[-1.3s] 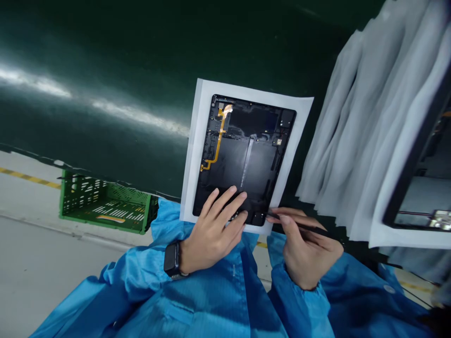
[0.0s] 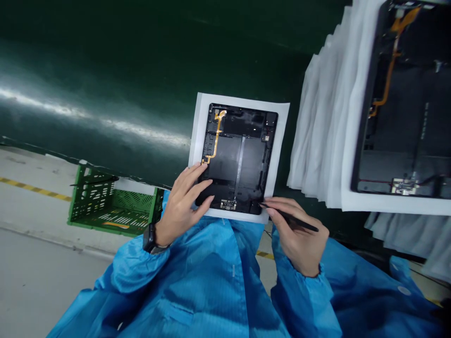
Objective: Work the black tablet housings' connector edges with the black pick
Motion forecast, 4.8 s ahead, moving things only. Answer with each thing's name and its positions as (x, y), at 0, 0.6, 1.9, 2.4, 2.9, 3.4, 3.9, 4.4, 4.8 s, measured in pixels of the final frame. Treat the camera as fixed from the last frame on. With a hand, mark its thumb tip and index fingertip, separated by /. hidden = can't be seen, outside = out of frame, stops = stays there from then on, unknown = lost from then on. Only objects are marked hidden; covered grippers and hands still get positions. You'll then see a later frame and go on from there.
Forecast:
black pick tool: (289, 218) (287, 218) (287, 221) (286, 221) (286, 223) (285, 227) (284, 226) (282, 226) (287, 223)
right hand: (267, 211)/(265, 205) (265, 210)/(261, 206) (266, 213)/(262, 209) (266, 215)/(262, 209) (264, 215)/(261, 210) (264, 218)/(257, 210) (262, 217)/(258, 210) (263, 219)/(256, 210) (264, 215)/(260, 209)

